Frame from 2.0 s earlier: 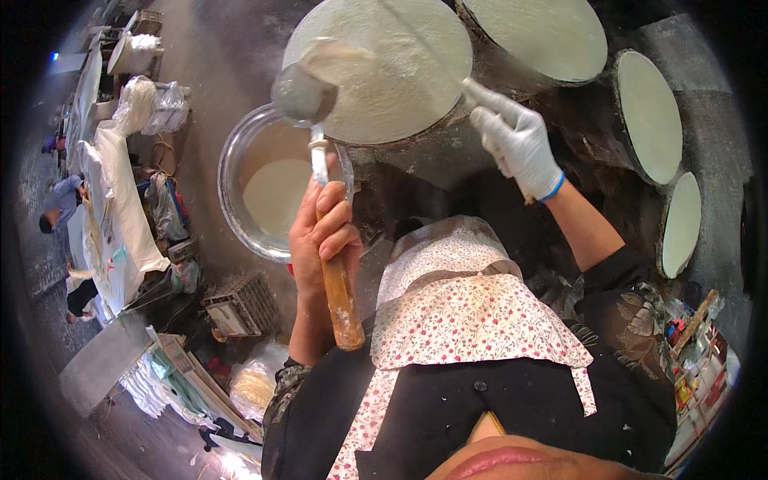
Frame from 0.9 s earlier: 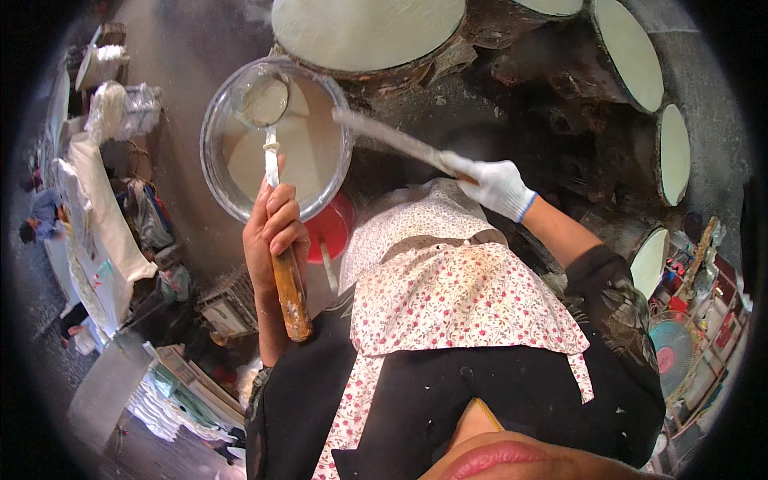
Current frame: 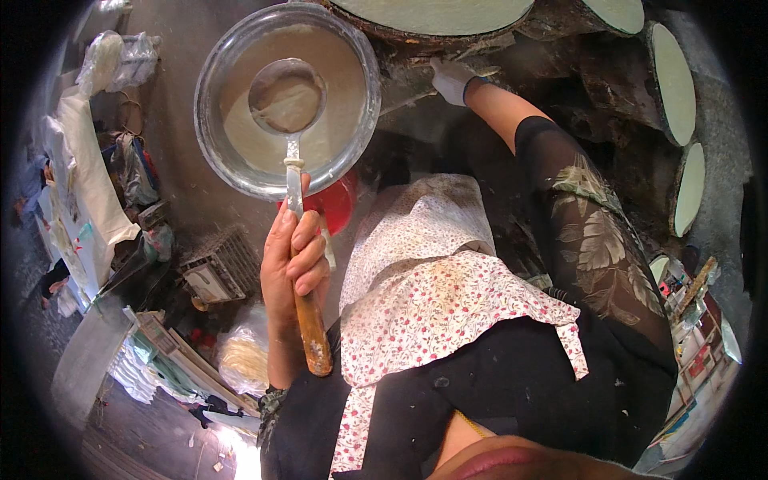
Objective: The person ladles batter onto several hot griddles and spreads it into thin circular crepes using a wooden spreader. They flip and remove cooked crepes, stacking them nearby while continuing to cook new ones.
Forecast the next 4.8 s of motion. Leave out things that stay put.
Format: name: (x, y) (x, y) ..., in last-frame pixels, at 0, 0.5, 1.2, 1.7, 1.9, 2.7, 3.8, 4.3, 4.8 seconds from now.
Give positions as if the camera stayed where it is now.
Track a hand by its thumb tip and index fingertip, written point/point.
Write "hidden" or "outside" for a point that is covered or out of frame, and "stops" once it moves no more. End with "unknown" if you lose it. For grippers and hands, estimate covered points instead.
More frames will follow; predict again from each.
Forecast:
metal ladle with wooden handle: (294, 182) (286, 155) (601, 182) (629, 228) (634, 223) (634, 228) (630, 213) (635, 223) (636, 227)
long flat spreader with wooden handle: (414, 66) (417, 147) (604, 250) (629, 267) (627, 267) (625, 285) (571, 332) (584, 346) (574, 349)
thin round crepe: hidden hidden (619, 271) (619, 271) (619, 271) (618, 275) (585, 294) (594, 293) (581, 287)
left hand: (282, 212)/(303, 177) (270, 177)/(297, 145) (598, 180)/(597, 184) (632, 228)/(625, 226) (637, 224)/(630, 222) (638, 229)/(629, 227) (637, 210)/(625, 213) (640, 222)/(629, 223) (641, 227)/(631, 226)
right hand: (447, 83)/(443, 71) (467, 172)/(464, 169) (568, 258)/(566, 260) (592, 278)/(601, 277) (588, 275)/(595, 275) (598, 290)/(596, 295) (544, 335)/(554, 330) (568, 340)/(579, 351) (566, 341)/(560, 339)

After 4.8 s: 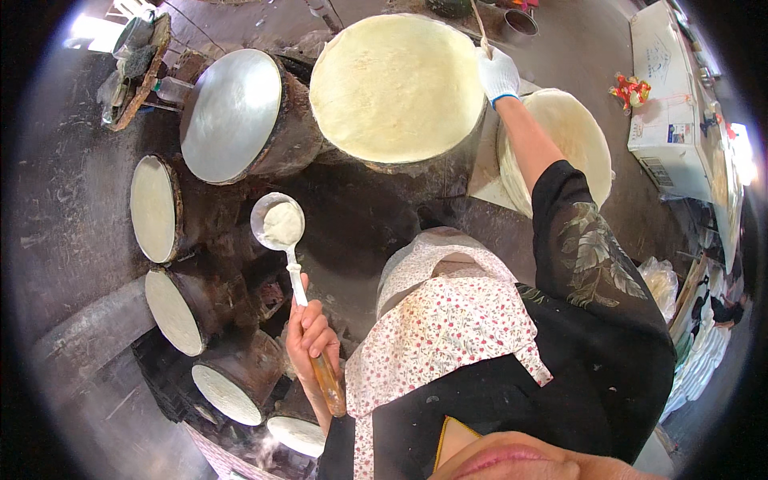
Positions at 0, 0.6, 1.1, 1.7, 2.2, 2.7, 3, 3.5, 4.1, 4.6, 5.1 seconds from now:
metal ladle with wooden handle: (296, 283) (296, 280) (309, 277) (321, 299) (356, 355) (393, 358) (382, 349) (365, 447) (387, 449) (301, 443) (140, 161)
long flat spreader with wooden handle: (479, 24) (550, 3) (494, 31) (458, 157) (325, 258) (356, 362) (361, 355) (358, 434) (333, 456) (227, 379) (314, 34)
thin round crepe: (397, 88) (418, 81) (574, 94) (523, 74) stops
left hand: (296, 306)/(300, 275) (293, 301)/(300, 274) (303, 296)/(313, 271) (319, 322)/(323, 294) (362, 371)/(352, 355) (400, 360)/(392, 360) (382, 351)/(378, 348) (367, 449)/(377, 451) (397, 447)/(408, 449) (307, 443)/(295, 443) (136, 173)/(137, 201)
right hand: (477, 52)/(480, 52) (521, 26)/(509, 19) (580, 71)/(583, 64) (514, 180)/(512, 166) (405, 254)/(363, 243) (362, 348)/(358, 341) (368, 344)/(364, 340) (370, 420)/(357, 422) (349, 425)/(332, 432) (277, 362)/(250, 354) (364, 97)/(351, 58)

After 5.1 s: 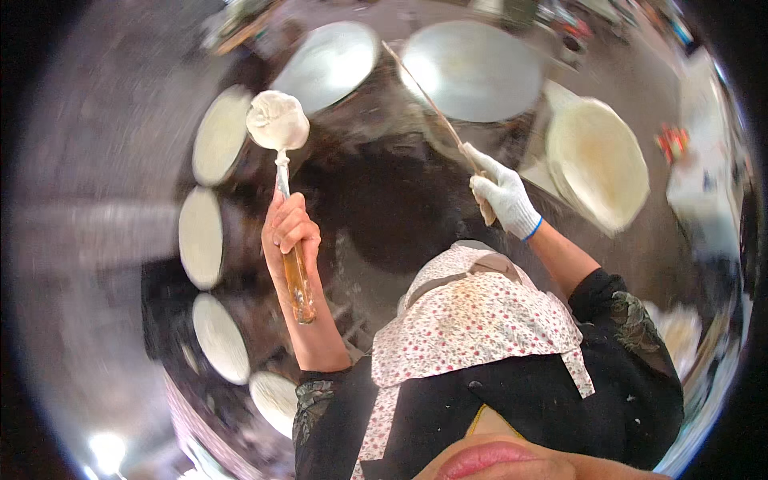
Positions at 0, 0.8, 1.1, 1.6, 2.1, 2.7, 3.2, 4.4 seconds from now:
metal ladle with wooden handle: (283, 182) (488, 100) (464, 57) (412, 84) (389, 84) (378, 94) (381, 96) (385, 129)
long flat spreader with wooden handle: (440, 118) (526, 145) (507, 131) (504, 88) (522, 107) (508, 87) (498, 85) (467, 88)
left hand: (275, 190)/(274, 214) (477, 105)/(491, 92) (462, 71)/(468, 50) (399, 100)/(410, 81) (375, 106)/(386, 87) (361, 117)/(374, 96) (367, 121)/(376, 98) (385, 157)/(383, 132)
right hand: (475, 179)/(466, 144) (492, 190)/(513, 181) (474, 158)/(494, 157) (478, 118)/(496, 115) (487, 126)/(507, 125) (493, 119)/(508, 110) (486, 117)/(498, 107) (495, 119)/(490, 107)

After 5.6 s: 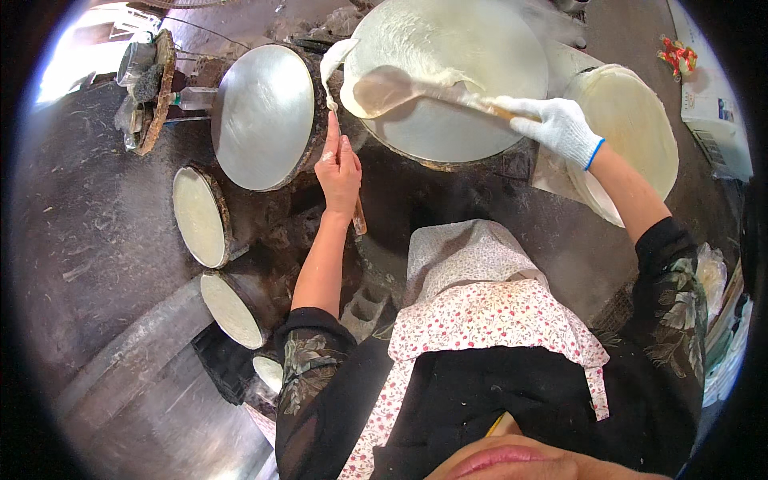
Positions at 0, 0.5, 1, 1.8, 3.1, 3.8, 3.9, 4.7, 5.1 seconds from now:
metal ladle with wooden handle: (332, 110) (386, 171) (163, 229) (221, 214) (280, 227) (318, 209) (317, 209) (387, 156) (316, 190)
long flat spreader with wooden handle: (450, 96) (473, 120) (328, 85) (441, 140) (426, 164) (473, 126) (473, 133) (480, 139) (511, 117)
left hand: (346, 141)/(334, 113) (390, 211)/(383, 179) (196, 264)/(162, 222) (235, 248)/(219, 215) (295, 267)/(276, 226) (317, 253)/(311, 211) (317, 252)/(312, 210) (387, 154)/(388, 131) (311, 188)/(301, 213)
right hand: (510, 116)/(499, 100) (545, 166)/(532, 143) (340, 148)/(332, 108) (428, 166)/(442, 138) (453, 207)/(454, 179) (478, 173)/(487, 156) (485, 170)/(495, 152) (479, 178)/(488, 156) (498, 194)/(506, 171)

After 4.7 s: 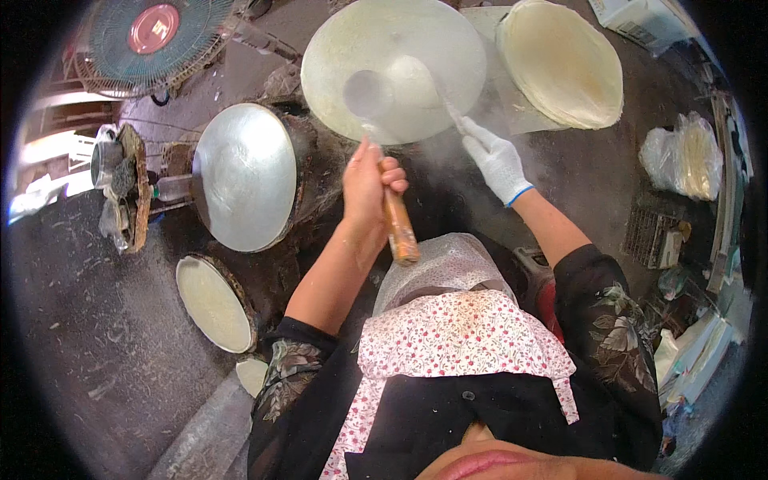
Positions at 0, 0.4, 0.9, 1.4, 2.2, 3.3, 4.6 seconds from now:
metal ladle with wooden handle: (377, 150) (325, 182) (255, 237) (240, 206) (210, 181) (224, 273) (255, 280)
long flat spreader with wooden handle: (449, 106) (465, 65) (426, 159) (333, 146) (271, 157) (253, 160) (231, 179)
left hand: (376, 144)/(367, 130) (319, 186)/(318, 208) (249, 245)/(251, 270) (235, 198)/(239, 213) (217, 186)/(208, 172) (241, 296)/(229, 277) (279, 296)/(262, 283)
right hand: (466, 139)/(463, 118) (490, 134)/(485, 114) (454, 192)/(453, 169) (362, 208)/(367, 177) (300, 207)/(301, 181) (275, 181)/(275, 162) (271, 170)/(270, 161)

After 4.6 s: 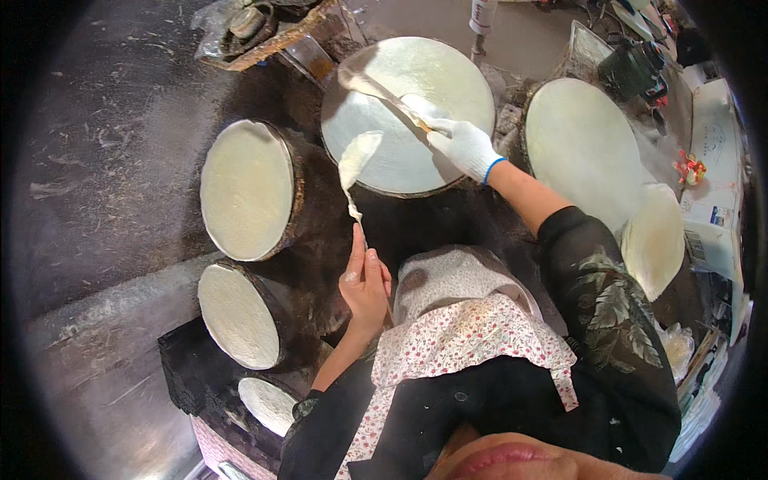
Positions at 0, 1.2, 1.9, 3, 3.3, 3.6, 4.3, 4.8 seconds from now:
metal ladle with wooden handle: (355, 216) (367, 233) (360, 241) (368, 217) (214, 242) (237, 283) (284, 279) (340, 291)
long flat spreader with wooden handle: (394, 102) (404, 116) (391, 135) (454, 158) (343, 155) (387, 170) (352, 165) (418, 182)
left hand: (372, 252)/(359, 225) (387, 265)/(369, 243) (379, 266)/(362, 247) (380, 249)/(366, 225) (252, 275)/(215, 239) (249, 302)/(229, 272) (293, 308)/(283, 278) (349, 322)/(351, 301)
right hand: (444, 134)/(440, 124) (448, 129)/(438, 119) (446, 141)/(434, 132) (509, 184)/(500, 159) (376, 216)/(366, 179) (388, 206)/(387, 172) (368, 221)/(370, 191) (432, 222)/(430, 195)

